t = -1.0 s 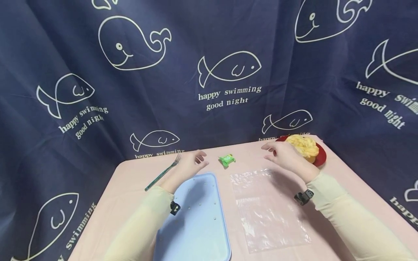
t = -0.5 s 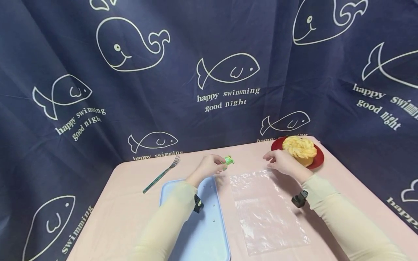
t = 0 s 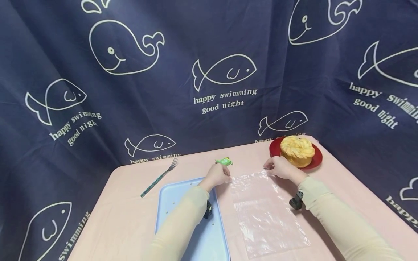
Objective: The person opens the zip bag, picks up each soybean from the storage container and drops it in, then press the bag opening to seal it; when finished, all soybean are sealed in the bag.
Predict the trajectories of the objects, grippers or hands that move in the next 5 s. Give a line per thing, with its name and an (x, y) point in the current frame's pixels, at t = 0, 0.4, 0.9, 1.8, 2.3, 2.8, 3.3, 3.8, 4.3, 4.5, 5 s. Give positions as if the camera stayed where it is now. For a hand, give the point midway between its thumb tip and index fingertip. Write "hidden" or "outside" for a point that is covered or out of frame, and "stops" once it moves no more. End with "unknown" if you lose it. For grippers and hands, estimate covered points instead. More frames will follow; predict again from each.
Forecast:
clear plastic zip bag: (266, 210) (267, 212) (267, 213) (262, 214) (260, 217) (260, 216) (259, 216) (259, 212) (256, 214) (256, 213) (253, 206)
left hand: (234, 179) (235, 181) (235, 182) (231, 178) (230, 179) (247, 178) (246, 179) (248, 185) (249, 188) stops
right hand: (270, 171) (271, 174) (273, 173) (261, 172) (254, 177) (253, 176) (258, 177) (257, 171) (259, 176) (260, 176) (258, 170)

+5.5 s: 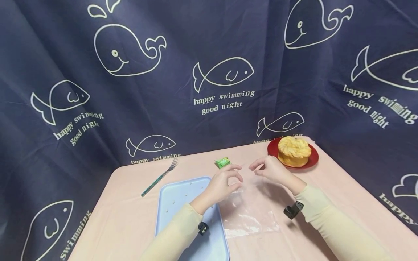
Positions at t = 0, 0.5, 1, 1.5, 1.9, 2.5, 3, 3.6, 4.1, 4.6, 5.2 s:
clear plastic zip bag: (250, 202) (246, 198) (245, 196) stops
soybean: hidden hidden (186, 194) (187, 193) (200, 172) (235, 165) (240, 169) hidden hidden hidden hidden
left hand: (246, 183) (203, 167) (190, 192) (190, 193) (204, 172) (240, 165) (243, 167) (210, 164) (206, 183) (207, 187) (209, 182)

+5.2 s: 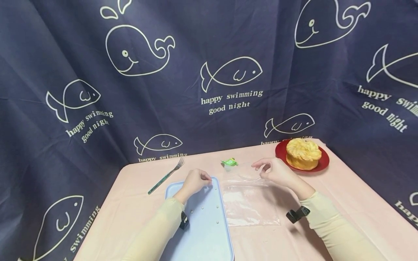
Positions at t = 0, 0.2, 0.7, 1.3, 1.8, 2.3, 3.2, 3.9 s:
soybean: (211, 182) (215, 175) (230, 160) (247, 171) hidden hidden hidden hidden
soybean: (197, 182) (197, 182) (197, 182) (197, 182) (197, 182) (197, 182) (198, 183) (216, 163)
left hand: (215, 183) (219, 175) (234, 161) (251, 169) (224, 155) (201, 176) (202, 183) (220, 164)

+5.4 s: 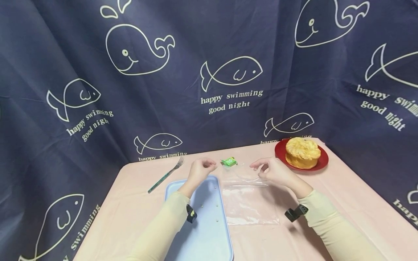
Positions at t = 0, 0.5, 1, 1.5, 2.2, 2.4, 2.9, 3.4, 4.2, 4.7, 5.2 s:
soybean: hidden (214, 189) (215, 188) (214, 171) (233, 163) (240, 168) hidden hidden hidden hidden hidden
soybean: hidden hidden hidden hidden hidden hidden hidden hidden (179, 198) (180, 199) (191, 186)
left hand: (220, 166) (219, 187) (220, 187) (218, 171) (237, 163) (243, 167) (245, 169) (213, 161) (183, 196) (183, 198) (194, 186)

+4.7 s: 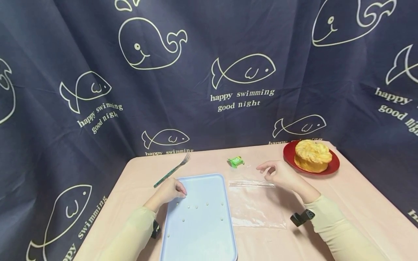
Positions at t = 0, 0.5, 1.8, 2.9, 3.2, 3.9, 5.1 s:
soybean: (185, 196) (197, 184) (247, 172) hidden hidden hidden hidden
soybean: (207, 204) (207, 204) (207, 204) (207, 204) (206, 205) (215, 186) hidden
left hand: (189, 196) (200, 184) (251, 172) (219, 195) (212, 205) (219, 186) (239, 162)

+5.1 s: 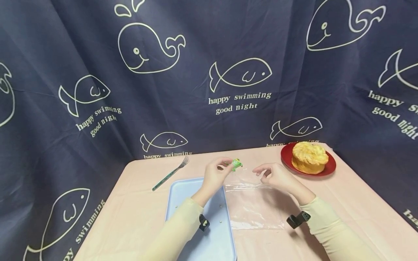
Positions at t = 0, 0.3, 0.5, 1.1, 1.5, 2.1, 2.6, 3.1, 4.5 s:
soybean: (220, 206) (220, 206) (220, 206) (221, 206) (222, 207) (232, 183) (243, 171) hidden hidden
soybean: (220, 222) (220, 222) (220, 222) (220, 222) (220, 222) (220, 222) (220, 222) (220, 222) (222, 204)
left hand: (237, 164) (224, 175) (223, 191) (226, 207) (226, 207) (236, 184) (246, 172) (236, 169) (228, 204)

